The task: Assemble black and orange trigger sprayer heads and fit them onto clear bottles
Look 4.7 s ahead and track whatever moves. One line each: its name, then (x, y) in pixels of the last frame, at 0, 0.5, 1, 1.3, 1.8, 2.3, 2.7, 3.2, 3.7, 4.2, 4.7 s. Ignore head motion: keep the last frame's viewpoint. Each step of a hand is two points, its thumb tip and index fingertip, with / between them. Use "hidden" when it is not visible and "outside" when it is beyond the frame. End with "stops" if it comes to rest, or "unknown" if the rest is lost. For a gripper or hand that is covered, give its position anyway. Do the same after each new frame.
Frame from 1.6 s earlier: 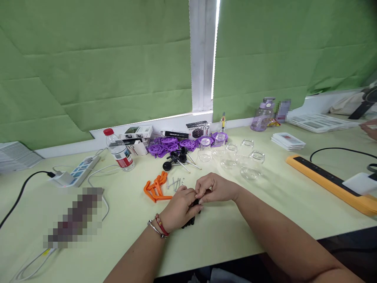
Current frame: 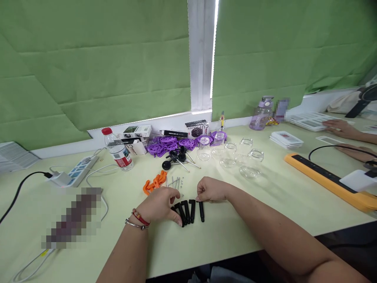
bunch of black plastic handles: (188, 211) (190, 209) (193, 208) (186, 215) (184, 204) (192, 182) stops
black sprayer head with metal tube: (173, 156) (173, 156) (173, 156) (173, 156) (173, 156) (173, 156) (173, 156) (173, 156) (172, 155) (172, 153) (141, 177)
left hand: (182, 226)/(179, 202) (185, 224)/(188, 205) (188, 218)/(190, 201) (185, 214)/(187, 201) (175, 185)/(178, 180) (162, 176)/(163, 172) (159, 175)/(158, 171) (147, 173)/(145, 170) (146, 173)/(144, 170) (146, 173)/(145, 170) (151, 170)/(151, 171)
right hand: (198, 202)/(203, 200) (197, 196)/(202, 196) (195, 193)/(199, 190) (191, 216)/(188, 211) (195, 222)/(184, 198) (200, 194)/(192, 177) (199, 194)/(191, 175) (185, 170)/(190, 172) (187, 168)/(189, 171) (185, 159)/(187, 164) (170, 179)/(173, 181)

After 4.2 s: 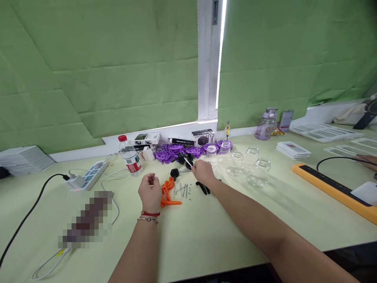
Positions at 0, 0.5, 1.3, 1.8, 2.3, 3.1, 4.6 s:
black sprayer head with metal tube: (181, 160) (153, 182) (148, 182) (166, 185) (173, 182) (179, 184) (167, 183)
orange trigger lever: (172, 203) (172, 203) (170, 205) (199, 170) (200, 173) (197, 177) (171, 175)
left hand: (157, 178)/(155, 175) (162, 175)/(162, 177) (144, 174)/(147, 179) (166, 176)/(165, 179) (177, 178)/(175, 177) (185, 183)/(182, 179) (162, 176)/(169, 175)
right hand: (193, 166)/(195, 171) (180, 185)/(182, 187) (181, 206)/(179, 210) (203, 177)/(202, 179) (206, 179)/(205, 180) (203, 182)/(202, 182) (191, 200)/(187, 204)

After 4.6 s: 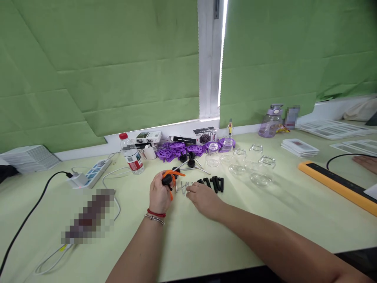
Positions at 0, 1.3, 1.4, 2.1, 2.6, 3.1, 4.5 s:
black sprayer head with metal tube: (167, 180) (182, 185) (187, 188) (196, 195) (191, 191) (192, 191) (176, 177)
orange trigger lever: (171, 172) (189, 179) (194, 182) (201, 190) hidden hidden (180, 169)
metal bolt: hidden (201, 169) (201, 172) (194, 183) hidden hidden hidden
left hand: (162, 174)/(169, 173) (179, 176)/(186, 176) (183, 178)/(192, 178) (194, 184)/(203, 187) (186, 180)/(191, 179) (186, 182)/(193, 180) (172, 175)/(179, 171)
right hand: (192, 197)/(188, 201) (202, 171)/(201, 164) (202, 172)/(200, 167) (198, 180)/(192, 177) (191, 197)/(184, 186) (195, 193)/(187, 188) (198, 188)/(197, 188)

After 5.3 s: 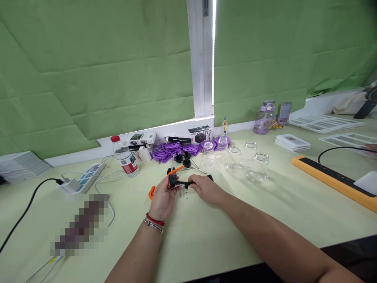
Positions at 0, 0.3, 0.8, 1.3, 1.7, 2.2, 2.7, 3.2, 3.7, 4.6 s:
black sprayer head with metal tube: (173, 180) (169, 182) (169, 179) (172, 179) (174, 179) (177, 177) (182, 177) (182, 179) (174, 180) (174, 194)
orange trigger lever: (176, 170) (173, 173) (175, 172) (172, 176) (170, 181) (176, 172) (180, 172) hidden hidden (166, 208)
black plastic handle: (188, 184) (185, 186) (184, 186) (185, 188) (185, 188) (192, 193) (191, 194) (191, 197) (182, 195) hidden
left hand: (170, 177)/(175, 175) (165, 177)/(166, 169) (169, 177)/(170, 169) unknown
right hand: (192, 185)/(190, 186) (188, 188)/(185, 188) (187, 189)/(182, 187) (187, 191)/(183, 193) (184, 189)/(183, 194) (188, 193)/(181, 191) (186, 192)/(182, 175) (184, 193)/(184, 173) (184, 186)/(184, 169) (189, 199)/(187, 203)

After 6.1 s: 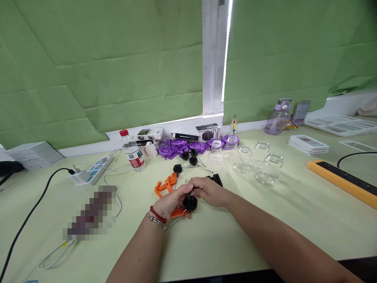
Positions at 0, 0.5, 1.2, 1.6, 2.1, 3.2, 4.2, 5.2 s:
black sprayer head with metal tube: (190, 203) (190, 203) (191, 203) (191, 203) (191, 203) (192, 202) (192, 202) (183, 175)
orange trigger lever: (178, 213) (179, 213) (179, 213) (179, 213) (179, 212) (179, 212) (179, 213) (183, 190)
left hand: (190, 185)/(195, 198) (190, 185)/(196, 199) (190, 186)/(195, 200) (191, 186)/(194, 199) (191, 186)/(194, 199) (191, 186)/(196, 197) (190, 185)/(196, 197) (169, 169)/(182, 168)
right hand: (193, 192)/(190, 196) (192, 192)/(190, 197) (191, 196)/(191, 198) (190, 196)/(189, 197) (191, 199)/(191, 196) (193, 202)/(195, 195) (192, 201)/(195, 196) (194, 181)/(193, 194)

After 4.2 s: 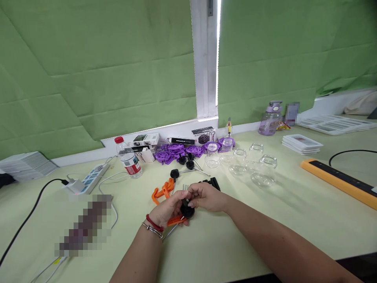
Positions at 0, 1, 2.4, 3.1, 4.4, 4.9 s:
black sprayer head with metal tube: (187, 209) (177, 181) (149, 176) (138, 188) stops
orange trigger lever: (176, 221) (178, 197) (159, 170) (148, 184) stops
black plastic handle: hidden (165, 184) (155, 196) hidden (145, 201) (145, 201)
orange trigger lever: hidden hidden hidden hidden (187, 183) (197, 173)
left hand: (186, 191)/(193, 203) (164, 175)/(178, 174) (153, 176)/(145, 176) (149, 185)/(133, 182) (188, 184)/(189, 184) (187, 176)/(186, 172)
right hand: (189, 207)/(192, 201) (190, 186)/(190, 199) (192, 187)/(192, 184) (201, 177)/(201, 176) (191, 194)/(189, 196) (199, 178)/(199, 179)

